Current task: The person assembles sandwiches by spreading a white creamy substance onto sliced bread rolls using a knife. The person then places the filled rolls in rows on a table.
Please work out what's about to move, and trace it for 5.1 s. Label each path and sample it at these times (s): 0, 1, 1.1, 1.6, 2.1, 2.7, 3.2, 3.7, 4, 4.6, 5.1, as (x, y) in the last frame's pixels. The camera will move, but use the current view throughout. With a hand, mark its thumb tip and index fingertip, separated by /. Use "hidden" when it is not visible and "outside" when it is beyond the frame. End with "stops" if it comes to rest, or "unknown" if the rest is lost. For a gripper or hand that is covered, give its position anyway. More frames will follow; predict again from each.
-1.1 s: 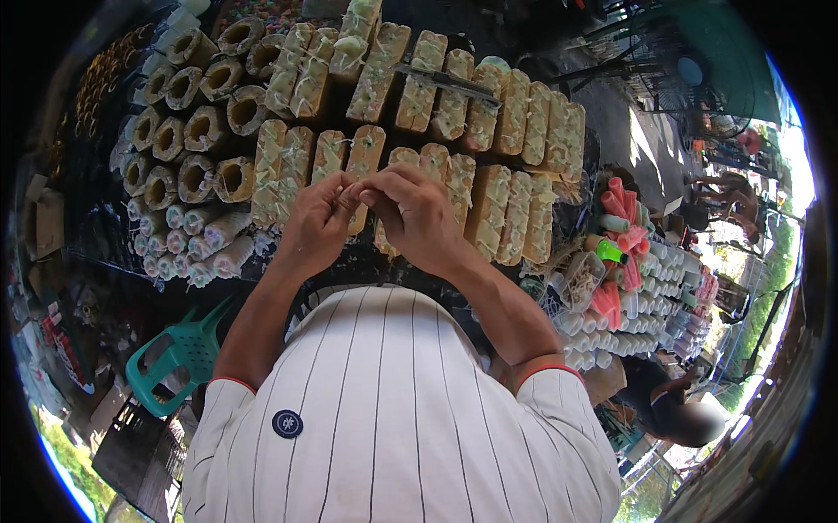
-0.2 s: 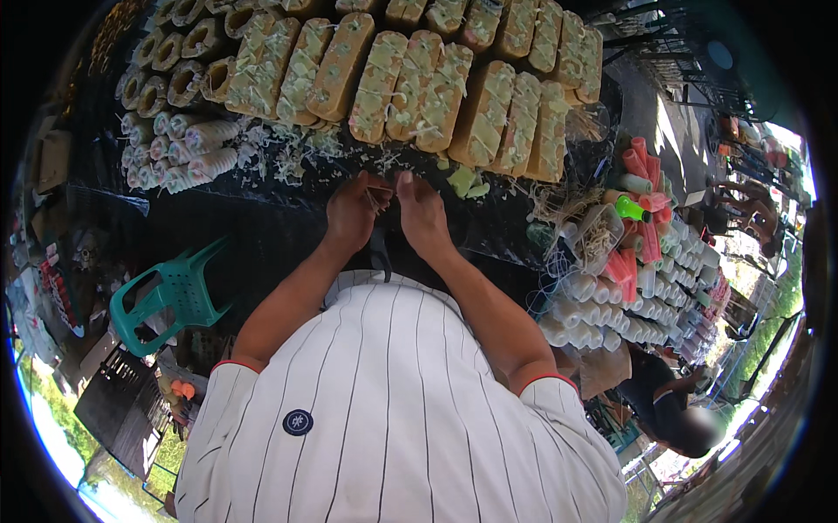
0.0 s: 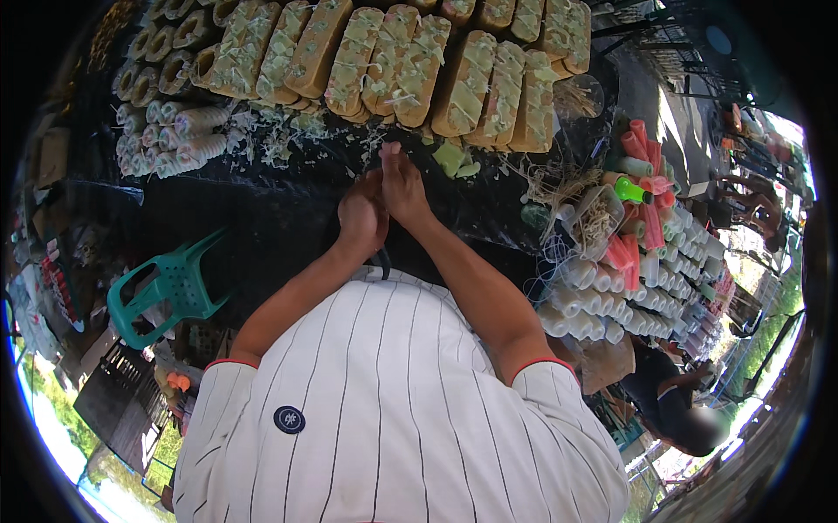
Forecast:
small bunch of thin wooden sticks: (366, 175) (403, 173) (399, 170) (418, 173) (436, 177) (618, 120) hidden hidden hidden hidden hidden
left hand: (375, 176)/(387, 174) (371, 152)/(405, 146) (373, 153)/(403, 149) (396, 163)/(411, 158) (404, 159)/(423, 166) (391, 182)/(384, 153) (335, 154)/(332, 125) (235, 56)/(237, 40) outside outside outside
right hand: (389, 146)/(381, 155) (436, 134)/(410, 155) (419, 151)/(407, 163) (407, 187)/(407, 173) (438, 191)/(440, 175) (611, 134)/(614, 128) outside outside outside outside outside

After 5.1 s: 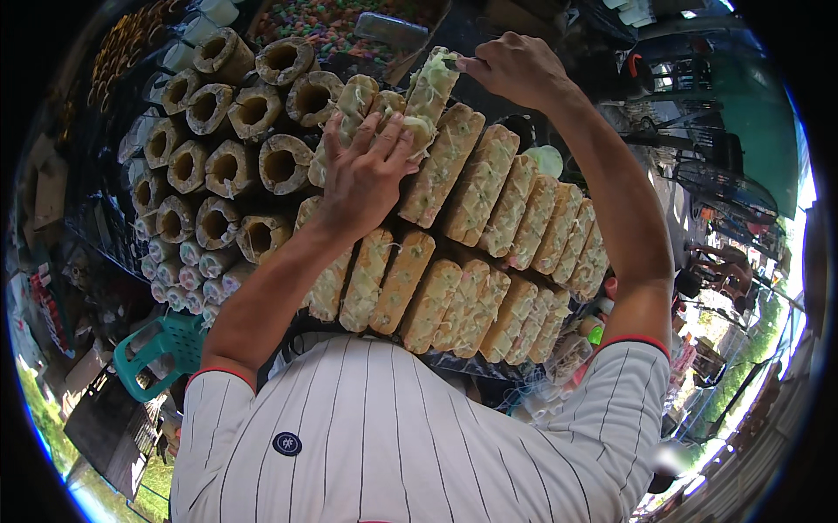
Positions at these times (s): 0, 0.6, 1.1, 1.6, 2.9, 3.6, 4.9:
small metal knife: (460, 63) (507, 100) (452, 87) (449, 87) (442, 98) (536, 306) (469, 377)
left hand: (408, 162)/(407, 138) (432, 70)/(428, 61) (393, 101)/(396, 91) (434, 99)/(427, 96) (415, 97)/(418, 93) (40, 197)/(48, 194) (462, 362)/(466, 359)
right hand: (461, 68)/(491, 70) (504, 110)/(502, 118) (463, 83)/(478, 91) (450, 90)/(475, 97) (453, 104)/(471, 114) (538, 319)/(521, 329) (459, 372)/(454, 371)

